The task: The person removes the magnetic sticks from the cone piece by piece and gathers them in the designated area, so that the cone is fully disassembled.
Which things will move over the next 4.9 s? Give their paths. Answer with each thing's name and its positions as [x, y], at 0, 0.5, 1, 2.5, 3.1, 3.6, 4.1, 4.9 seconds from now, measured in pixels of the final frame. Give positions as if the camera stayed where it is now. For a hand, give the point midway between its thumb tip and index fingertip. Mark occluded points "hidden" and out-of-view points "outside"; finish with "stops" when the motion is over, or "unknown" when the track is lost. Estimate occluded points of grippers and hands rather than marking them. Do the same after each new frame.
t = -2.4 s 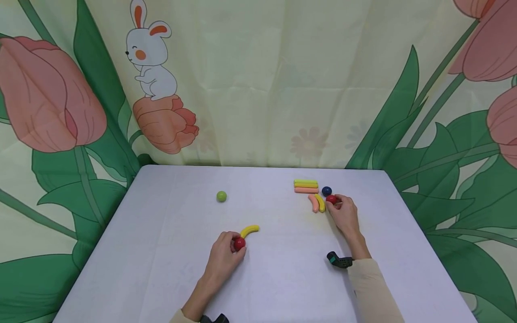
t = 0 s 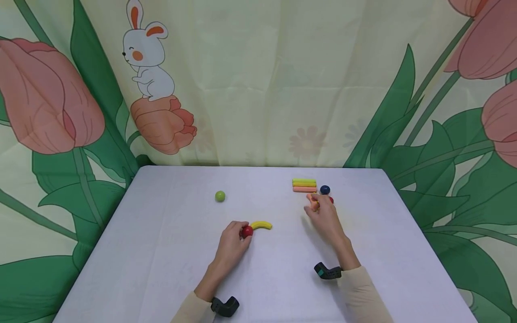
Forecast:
red magnetic ball: [247, 231] [254, 229] [254, 228] [242, 219] [232, 207] stops
curved yellow magnetic stick: [261, 224] [268, 222] [268, 221] [271, 215] [285, 207] [287, 207] [296, 203] [302, 199]
left hand: [253, 232] [259, 229] [259, 229] [246, 220] [236, 208] [234, 207] stops
right hand: [311, 202] [283, 214] [273, 223] [278, 220] [292, 213] [294, 212] [303, 210] [309, 205]

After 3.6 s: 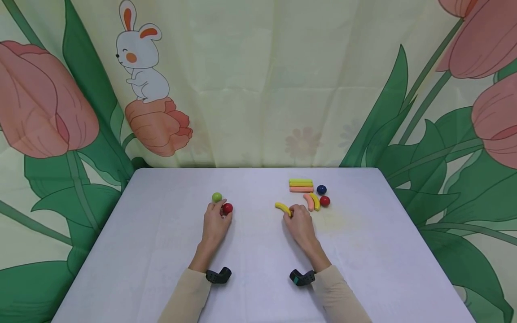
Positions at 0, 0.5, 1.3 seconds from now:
curved yellow magnetic stick: [284, 207] [293, 203] [299, 199]
right hand: [291, 213] [299, 210] [306, 205]

